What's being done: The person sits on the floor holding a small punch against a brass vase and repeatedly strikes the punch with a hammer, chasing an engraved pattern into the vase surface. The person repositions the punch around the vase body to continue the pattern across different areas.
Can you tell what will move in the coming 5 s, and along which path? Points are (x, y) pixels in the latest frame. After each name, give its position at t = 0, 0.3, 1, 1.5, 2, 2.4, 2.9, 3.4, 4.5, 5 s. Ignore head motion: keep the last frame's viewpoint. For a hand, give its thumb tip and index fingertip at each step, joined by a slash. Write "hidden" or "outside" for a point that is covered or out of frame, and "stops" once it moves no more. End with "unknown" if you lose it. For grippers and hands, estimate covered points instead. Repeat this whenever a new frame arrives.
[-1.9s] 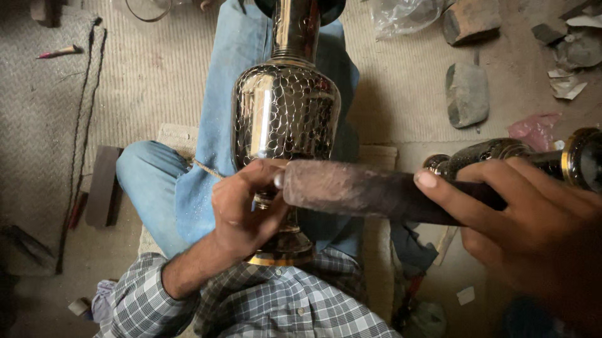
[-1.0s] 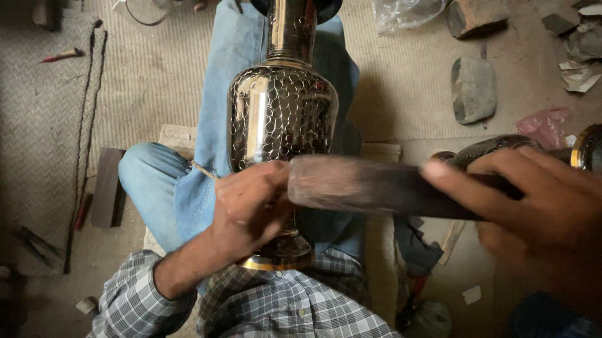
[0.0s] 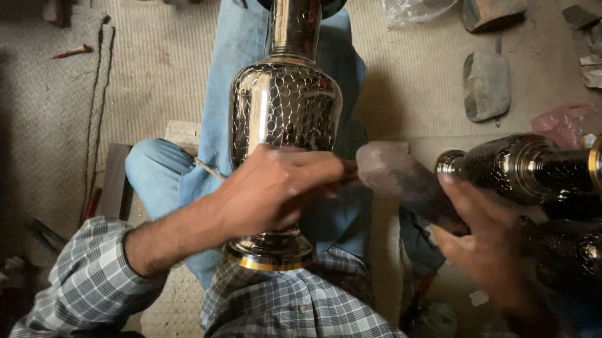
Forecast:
dark wooden mallet: (412, 188) (449, 198) (455, 242) (440, 248) (421, 248) (412, 247) (452, 278) (451, 225) (423, 248) (398, 233)
small metal punch with red band: (344, 176) (357, 192) (356, 215) (356, 217) (356, 219) (355, 214) (354, 146) (359, 174) (353, 218) (361, 201)
left hand: (307, 195)/(338, 178) (312, 189)/(352, 184) (327, 215)/(327, 210) (335, 218)/(366, 225) (336, 217)/(365, 224) (331, 217)/(340, 216) (342, 166)/(365, 130) (351, 181)/(368, 168) (337, 219)/(358, 223) (345, 212)/(374, 209)
right hand: (434, 223)/(451, 179) (407, 225)/(426, 206) (382, 237)/(394, 235) (378, 238)/(401, 237) (375, 239)/(406, 228) (373, 236)/(398, 228) (363, 232)/(460, 237) (371, 239)/(426, 209) (360, 242)/(390, 239) (359, 242)/(402, 228)

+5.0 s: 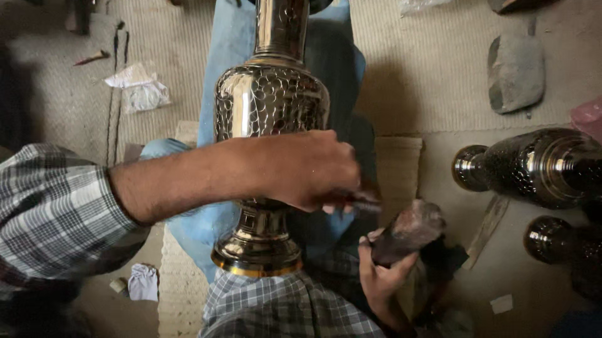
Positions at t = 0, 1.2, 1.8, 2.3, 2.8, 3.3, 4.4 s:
dark wooden mallet: (407, 233) (408, 227) (417, 191) (499, 165) (422, 170) (392, 200) (409, 240)
small metal punch with red band: (357, 203) (354, 206) (311, 161) (306, 172) (331, 174) (345, 182) (344, 205)
left hand: (340, 214)/(372, 211) (323, 204)/(334, 204) (311, 181)/(318, 149) (302, 181)/(306, 159) (310, 189)/(330, 165) (299, 183)/(356, 170) (320, 218)/(342, 207)
right hand: (366, 241)/(411, 227) (377, 236)/(405, 226) (397, 225)/(439, 203) (435, 213)/(473, 182) (423, 224)/(438, 179) (393, 238)/(419, 209) (369, 246)/(400, 240)

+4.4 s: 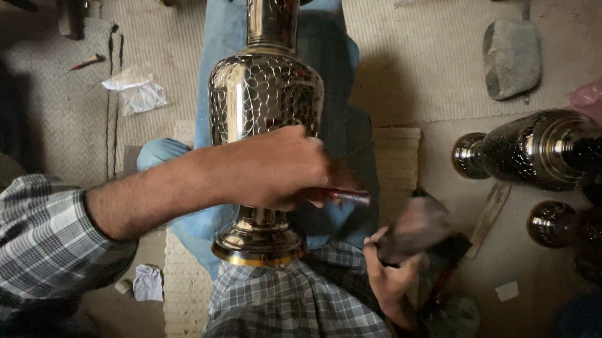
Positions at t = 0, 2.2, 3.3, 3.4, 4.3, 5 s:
dark wooden mallet: (412, 231) (430, 252) (500, 220) (502, 237) (473, 220) (396, 208)
small metal punch with red band: (344, 195) hidden (338, 155) (340, 153) (355, 186) (358, 179)
left hand: (320, 210)/(342, 198) (255, 315)/(268, 334) (329, 169)/(345, 137) (328, 170)/(346, 138) (319, 192)/(335, 188) (331, 193)/(336, 185)
right hand: (372, 239)/(403, 231) (366, 225)/(419, 219) (421, 224)/(472, 206) (436, 224)/(471, 211) (395, 228)/(453, 212) (365, 236)/(389, 217)

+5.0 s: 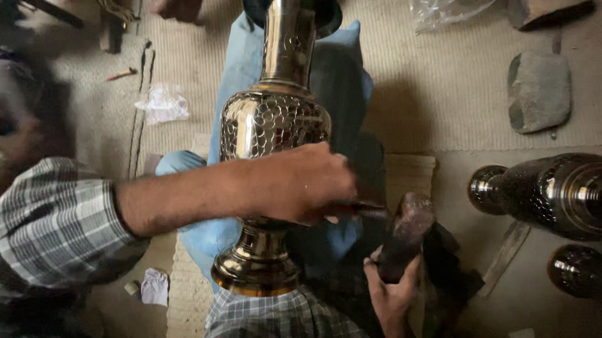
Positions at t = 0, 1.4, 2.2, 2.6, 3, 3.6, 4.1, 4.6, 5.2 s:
dark wooden mallet: (405, 237) (407, 208) (420, 172) (380, 186) (399, 198) (408, 182) (419, 118) (406, 163) (429, 197)
small metal punch with red band: (363, 211) (358, 193) (286, 189) (301, 194) (336, 190) (280, 171) (280, 188) (324, 176) (358, 188)
left hand: (336, 223)/(341, 215) (301, 215)/(364, 177) (292, 200)/(281, 180) (305, 201)/(304, 180) (305, 215)/(344, 176) (289, 193)/(278, 164) (294, 189)/(279, 175) (311, 193)/(328, 162) (336, 201)/(368, 175)
right hand: (371, 261)/(398, 244) (405, 245)/(417, 237) (445, 228)/(473, 177) (459, 240)/(440, 180) (431, 237)/(440, 195) (413, 216)/(448, 175) (435, 203)/(471, 129) (440, 222)/(435, 155) (409, 241)/(426, 211)

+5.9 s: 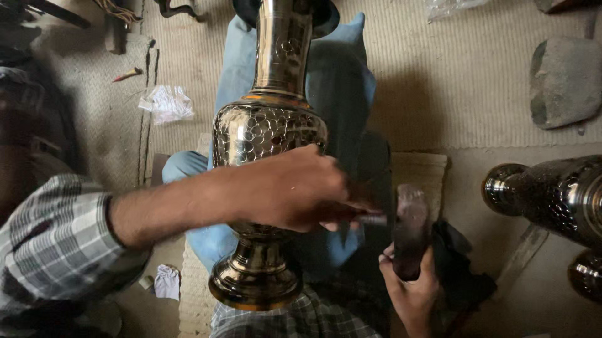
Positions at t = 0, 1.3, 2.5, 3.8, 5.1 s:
dark wooden mallet: (410, 231) (442, 206) (402, 199) (455, 141) (427, 187)
small metal punch with red band: (365, 217) (354, 194) (324, 173) (307, 181) (296, 153)
left hand: (337, 227)/(351, 223) (319, 212)/(365, 180) (310, 194)/(332, 158) (306, 194)/(304, 161) (286, 186)/(313, 152)
right hand: (384, 258)/(399, 242) (401, 241)/(429, 217) (401, 231)/(424, 197) (443, 208)/(462, 149) (419, 225)/(448, 183)

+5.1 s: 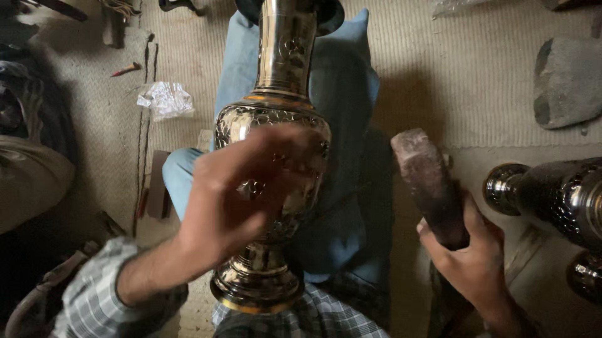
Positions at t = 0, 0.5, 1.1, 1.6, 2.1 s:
dark wooden mallet: (430, 188) (409, 157) (407, 166) (406, 134) (399, 132)
small metal punch with red band: (299, 155) (290, 170) (302, 180) (310, 185) (309, 187)
left hand: (289, 188)/(317, 155) (287, 192)/(279, 154) (294, 195)/(309, 155) (286, 219)/(304, 166) (293, 213)/(304, 172)
right hand: (421, 226)/(452, 184) (444, 197)/(455, 147) (464, 210)/(442, 137) (439, 208)/(442, 116) (442, 202)/(436, 130)

